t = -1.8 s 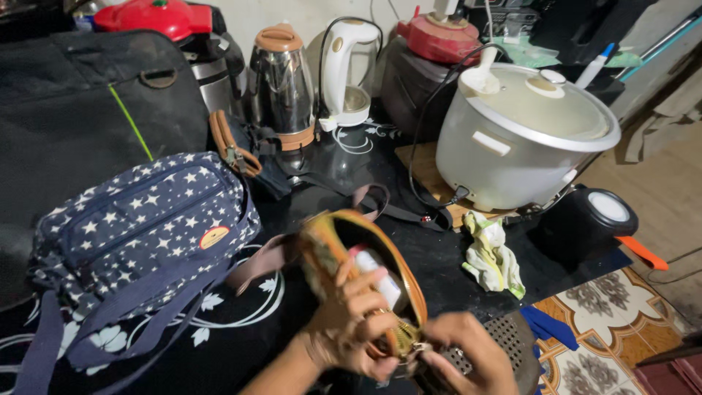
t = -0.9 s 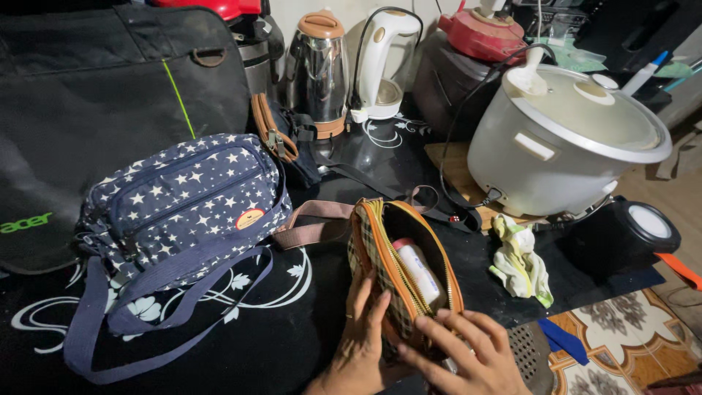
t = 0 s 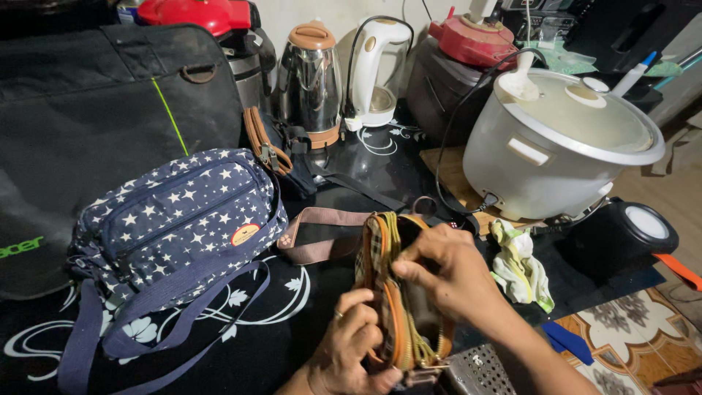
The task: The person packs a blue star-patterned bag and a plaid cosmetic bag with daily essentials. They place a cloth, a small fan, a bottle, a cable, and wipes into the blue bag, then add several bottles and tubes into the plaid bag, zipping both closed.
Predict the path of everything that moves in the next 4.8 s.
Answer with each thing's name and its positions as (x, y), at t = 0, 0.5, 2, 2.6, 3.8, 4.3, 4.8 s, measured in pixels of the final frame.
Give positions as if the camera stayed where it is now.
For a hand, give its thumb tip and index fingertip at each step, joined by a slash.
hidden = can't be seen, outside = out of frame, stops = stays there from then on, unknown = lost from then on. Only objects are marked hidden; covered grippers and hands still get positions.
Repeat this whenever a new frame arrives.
plaid cosmetic bag with tan trim: (400, 291) (402, 291) (409, 273) (417, 293) (408, 287) (403, 273) (242, 286)
left hand: (403, 374)/(377, 345) (403, 343)/(378, 343) (368, 338)/(371, 296) (390, 352)/(379, 322) (414, 373)/(402, 360) (386, 335)/(365, 302) (197, 330)/(155, 269)
right hand: (393, 269)/(404, 264) (393, 314)/(398, 304) (383, 350)/(380, 336) (431, 223)/(437, 223) (436, 303)/(441, 298) (454, 210)/(435, 206) (335, 264)/(327, 238)

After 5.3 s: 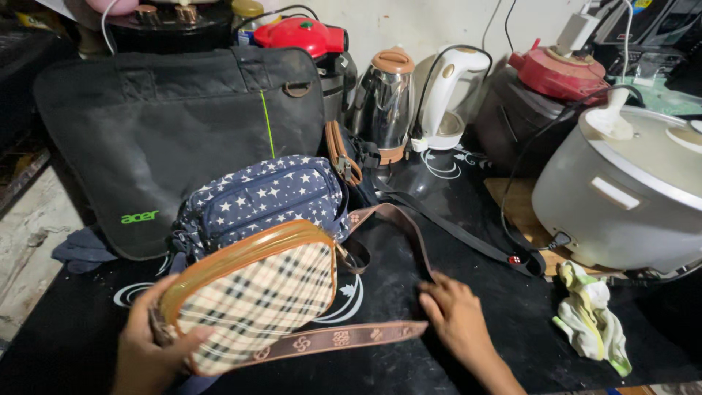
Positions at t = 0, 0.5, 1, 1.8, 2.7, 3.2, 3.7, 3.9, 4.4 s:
plaid cosmetic bag with tan trim: (252, 296) (404, 268) (422, 280) (264, 311) (265, 290) stops
small navy pouch with brown trim: (351, 160) (351, 160) (351, 160) (351, 160) (405, 208) (478, 275) (457, 302) stops
left hand: (205, 325)/(173, 277) (434, 359)/(387, 293) (366, 347)/(313, 280) (353, 322)/(360, 304) (347, 312)/(355, 290) (467, 345)/(473, 260) (445, 349)/(473, 307) (493, 361)/(502, 309) (487, 353)/(501, 336)
right hand: (423, 298)/(424, 275) (412, 337)/(440, 273) (508, 303)/(490, 254) (363, 288)/(366, 239) (431, 224)/(439, 209) (452, 318)/(452, 299) (513, 369)/(511, 352) (489, 360)/(502, 349) (503, 360)/(504, 356)

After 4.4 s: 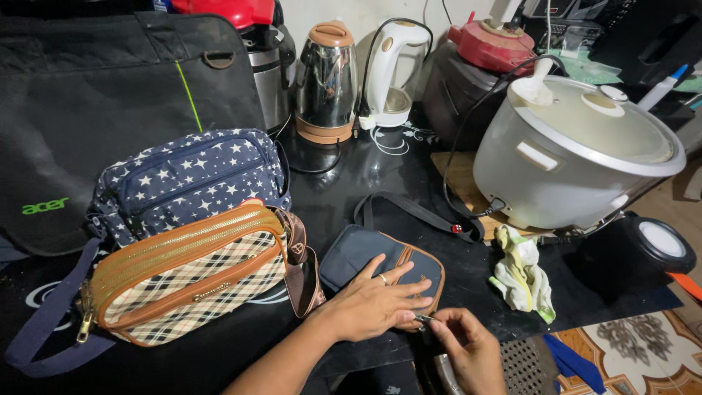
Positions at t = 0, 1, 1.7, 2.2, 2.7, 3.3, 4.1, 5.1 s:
small navy pouch with brown trim: (384, 272) (379, 288) (370, 261) (367, 264) (363, 266) (377, 266) (369, 277) (371, 296)
black smartphone: hidden hidden hidden hidden hidden (403, 270) (458, 294) (341, 191)
left hand: (412, 319)/(428, 302) (414, 327)/(422, 280) (337, 239)/(367, 243) (401, 294)/(391, 264) (413, 318)/(394, 295) (356, 250)/(371, 254) (423, 313)/(417, 258) (422, 352)/(414, 332)
right hand: (436, 325)/(437, 321) (459, 275)/(457, 279) (442, 274)/(444, 258) (404, 304)/(410, 291) (425, 305)/(421, 305) (454, 258)/(455, 248) (481, 298)/(480, 286) (359, 202)/(377, 192)

